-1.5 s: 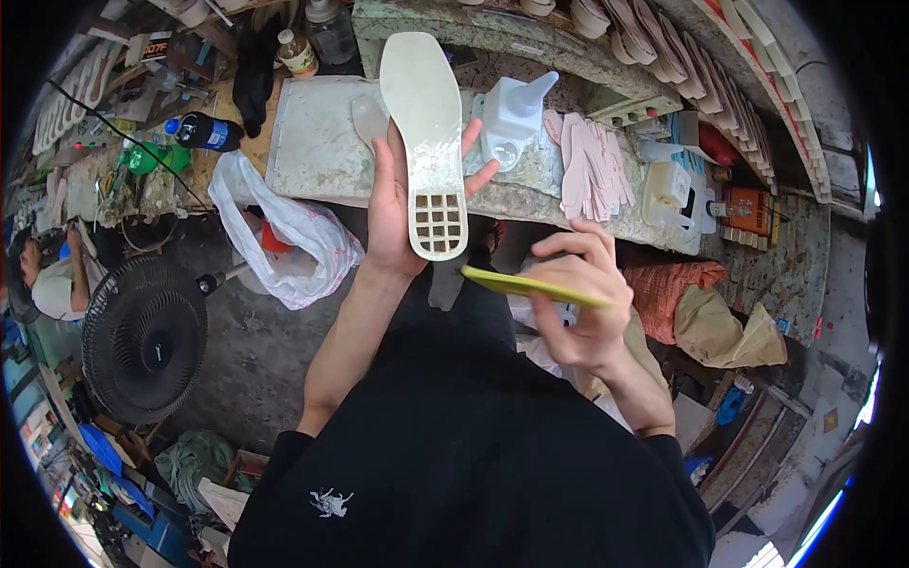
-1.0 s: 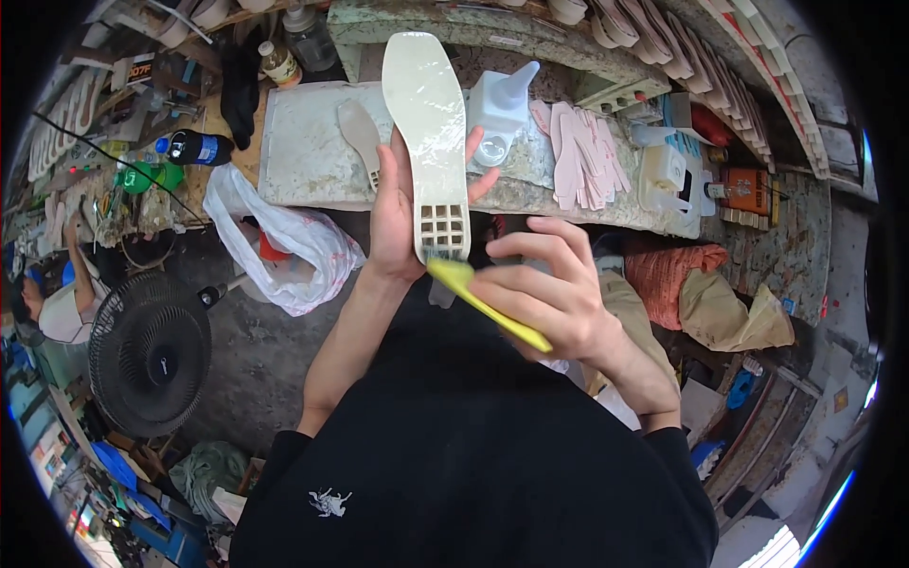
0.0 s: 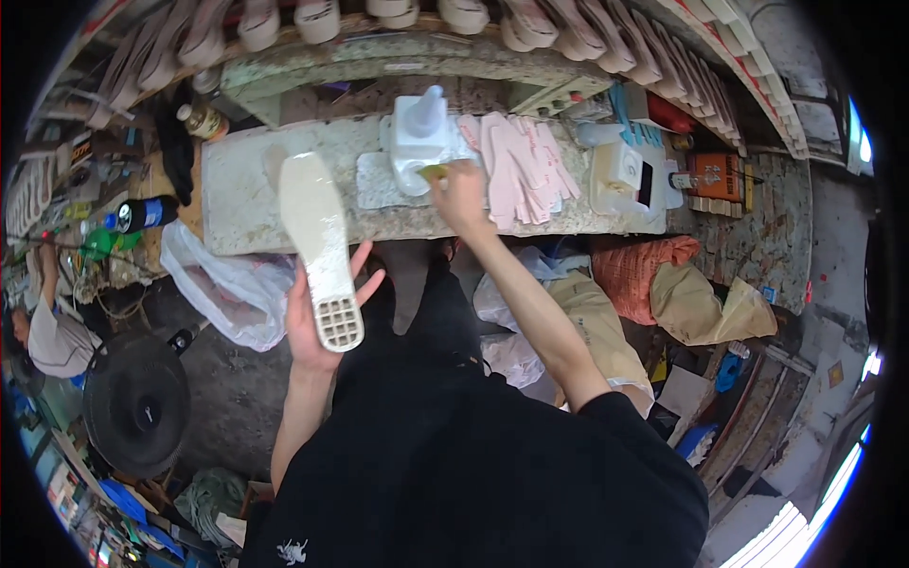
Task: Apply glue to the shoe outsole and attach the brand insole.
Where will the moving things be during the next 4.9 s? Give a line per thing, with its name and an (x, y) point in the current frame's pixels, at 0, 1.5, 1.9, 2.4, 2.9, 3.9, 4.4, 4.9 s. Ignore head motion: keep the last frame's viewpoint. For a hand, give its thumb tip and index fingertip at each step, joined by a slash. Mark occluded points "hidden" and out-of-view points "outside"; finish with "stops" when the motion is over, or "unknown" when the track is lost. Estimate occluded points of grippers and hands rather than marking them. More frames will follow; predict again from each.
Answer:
cream shoe outsole with grid heel: (322, 248) (413, 217) (420, 219) (386, 211) (355, 229) (295, 251) (308, 248) (323, 246)
yellow glue brush: (433, 172) (445, 156) (445, 156) hidden hidden (436, 169) (430, 180) (440, 184)
pale pink branded insole: hidden hidden (528, 147) (425, 208) (360, 228) (296, 253) (309, 250) (324, 249)
left hand: (297, 266)/(323, 228) (374, 248)/(398, 204) (385, 249)/(408, 211) (361, 256)/(379, 199) (362, 311)/(359, 215) (312, 318)/(287, 246) (318, 316)/(298, 242) (326, 313)/(310, 237)
right hand: (434, 177)/(434, 176) (512, 165)/(516, 137) (518, 140)/(531, 116) (438, 147)/(440, 98) (360, 171)/(369, 117) (433, 170)/(438, 169) (425, 180)/(426, 174) (442, 183)/(439, 185)

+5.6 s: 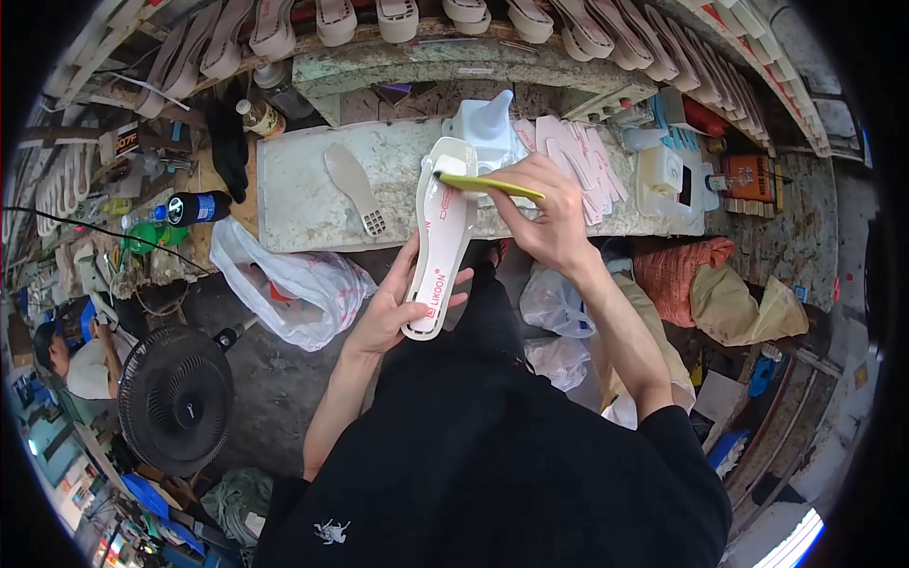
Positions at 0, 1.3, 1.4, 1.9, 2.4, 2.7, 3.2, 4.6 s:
cream shoe outsole with grid heel: (443, 239) (455, 209) (451, 202) (396, 201) (407, 215) (591, 182) (728, 207) hidden
yellow glue brush: (489, 185) (496, 232) (489, 293) (525, 185) (496, 170) hidden hidden hidden
pale pink branded insole: (445, 241) (457, 211) (453, 206) (398, 206) (408, 217) (593, 182) (729, 206) hidden
left hand: (433, 308)/(427, 226) (376, 231)/(438, 195) (367, 225)/(434, 185) (325, 232)/(381, 187) (349, 250)/(396, 204) (556, 222)/(564, 165) (695, 230)/(678, 191) (412, 294)/(402, 288)
right hand: (500, 188)/(494, 175) (511, 242)/(502, 216) (498, 287)/(488, 262) (531, 199)/(528, 193) (510, 215)/(526, 196) (564, 290)/(625, 245) (722, 251)/(735, 251) (684, 226)/(688, 222)

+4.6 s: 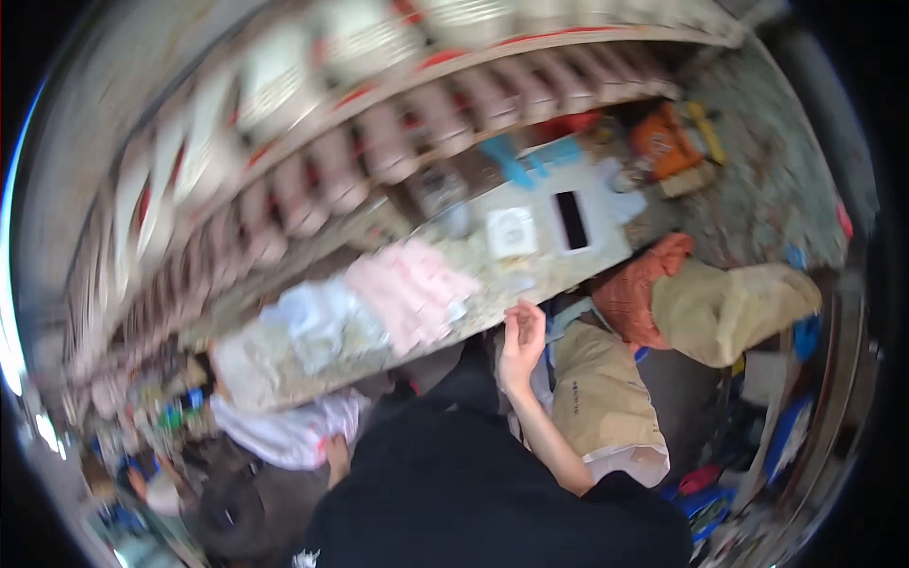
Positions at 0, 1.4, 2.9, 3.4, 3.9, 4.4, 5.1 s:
cream shoe outsole with grid heel: (256, 375) (262, 414) (269, 418) (276, 413) (262, 424) (248, 430) (235, 426)
yellow glue brush: hidden (343, 332) (348, 336) (346, 336) (258, 406) (234, 420) (238, 456)
left hand: (340, 421)/(336, 416) (260, 417)/(267, 397) (264, 422)/(273, 400) (271, 414)/(283, 395) (253, 427)/(268, 401) (238, 437)/(253, 410) (222, 436)/(235, 409)
right hand: (516, 315)/(526, 303) (344, 334)/(346, 330) (348, 339)/(348, 333) (354, 337)/(354, 337) (260, 404)/(252, 400) (239, 425)/(225, 424) (246, 452)/(227, 449)

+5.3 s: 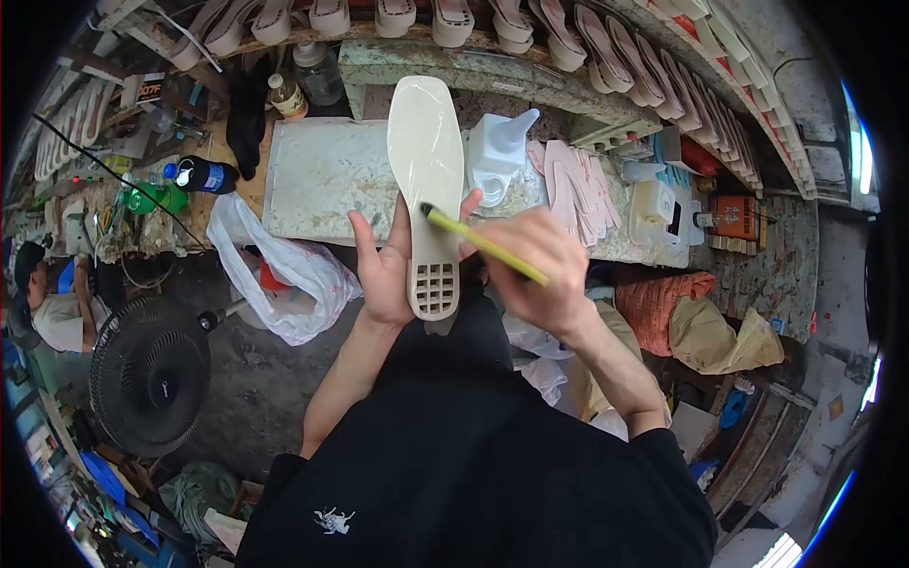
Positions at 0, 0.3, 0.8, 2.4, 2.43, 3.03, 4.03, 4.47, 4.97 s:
cream shoe outsole with grid heel: (430, 196) (416, 179) (407, 176) (474, 236) (473, 238) (445, 205) (416, 181) (421, 189) (423, 190)
yellow glue brush: (484, 243) (461, 300) (464, 312) (548, 150) (534, 135) (516, 214) (515, 276) (555, 232) (546, 214)
left hand: (343, 212)/(424, 167) (329, 201)/(410, 147) (333, 185)/(397, 136) (389, 231)/(457, 195) (391, 231)/(459, 197) (371, 207)/(434, 171) (351, 182)/(400, 133) (368, 189)/(409, 145) (366, 193)/(413, 147)
right hand: (491, 271)/(474, 247) (476, 308)/(456, 282) (474, 303)/(457, 282) (565, 128)/(555, 110) (550, 126)/(541, 110) (536, 207)/(539, 193) (504, 291)/(497, 277) (550, 237)/(555, 222) (543, 219)/(543, 198)

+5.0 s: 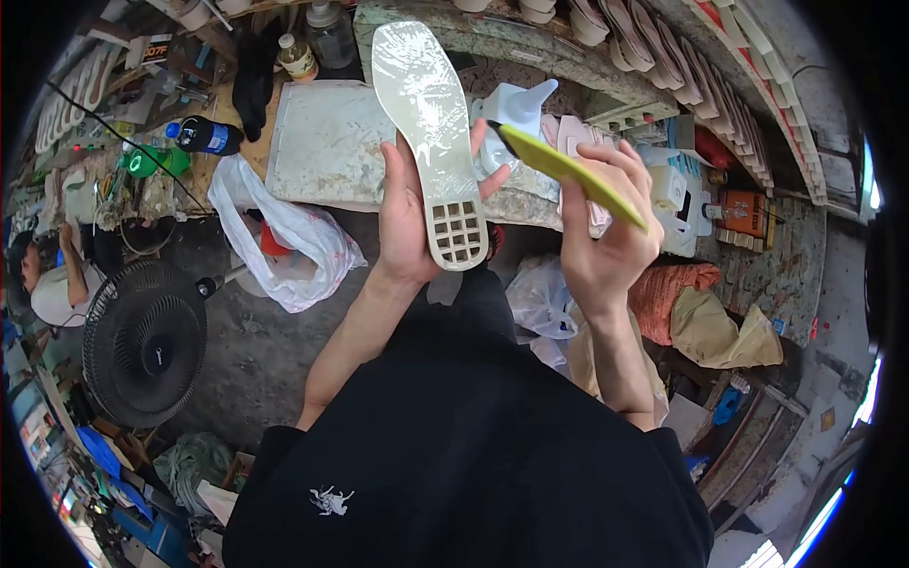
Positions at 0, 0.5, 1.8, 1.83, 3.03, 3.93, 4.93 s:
cream shoe outsole with grid heel: (436, 145) (430, 139) (462, 175) (455, 176) (570, 134) (569, 186) (474, 162)
yellow glue brush: (568, 172) (481, 329) (571, 136) (573, 136) (516, 144) stops
pale pink branded insole marked 001: hidden hidden hidden hidden hidden (618, 193) (472, 163)
left hand: (376, 144)/(427, 101) (368, 131)/(434, 91) (420, 166)/(479, 147) (415, 168)/(473, 147) (527, 132)/(586, 104) (563, 226)/(565, 165) (483, 245)/(471, 131)
right hand: (564, 177)/(566, 154) (495, 322)/(478, 304) (573, 143)/(578, 137) (566, 147)/(570, 142) (562, 216)/(552, 198) (647, 121)/(637, 95) (558, 232)/(567, 165)

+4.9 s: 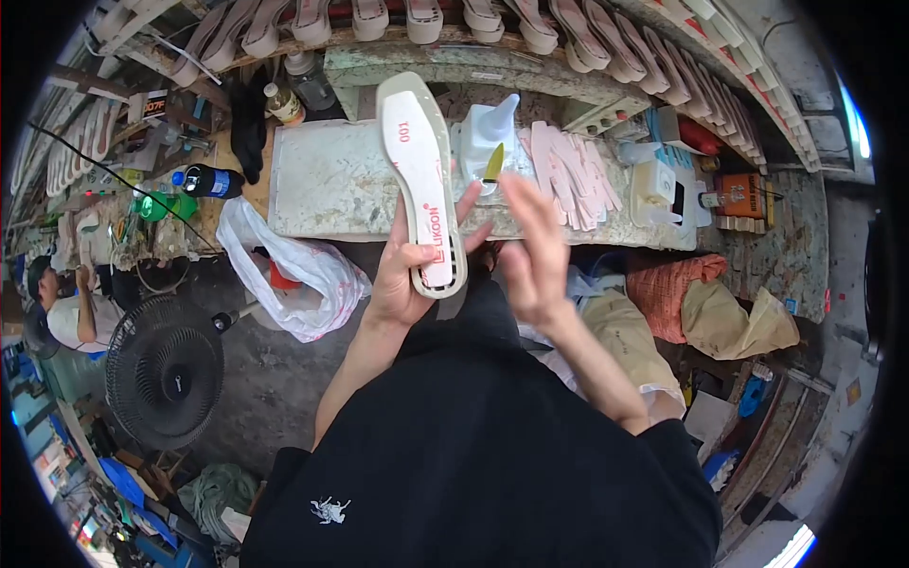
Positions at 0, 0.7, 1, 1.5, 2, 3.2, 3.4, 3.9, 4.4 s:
cream shoe outsole with grid heel: (425, 186) (426, 175) (409, 183) (396, 174) (378, 174) (384, 209) (388, 207) (395, 213) (424, 211)
yellow glue brush: (494, 162) (494, 162) (494, 162) (494, 162) (494, 162) (500, 169) (497, 176) (490, 184) (504, 174)
pale pink branded insole marked 001: (423, 187) (423, 177) (403, 178) (391, 166) (371, 167) (383, 211) (387, 210) (394, 216) (423, 213)
left hand: (438, 258)/(424, 159) (442, 242)/(423, 152) (383, 240)/(413, 148) (375, 245)/(397, 146) (363, 242)/(380, 144) (398, 270)/(372, 197) (401, 267)/(374, 196) (406, 275)/(382, 201) (427, 269)/(412, 197)
right hand: (505, 238)/(507, 175) (506, 336)/(457, 238) (469, 364)/(485, 235) (430, 350)/(419, 230) (512, 249)/(510, 209) (499, 171)/(500, 167) (499, 177)/(499, 173) (493, 188)/(491, 181) (523, 182)/(516, 184)

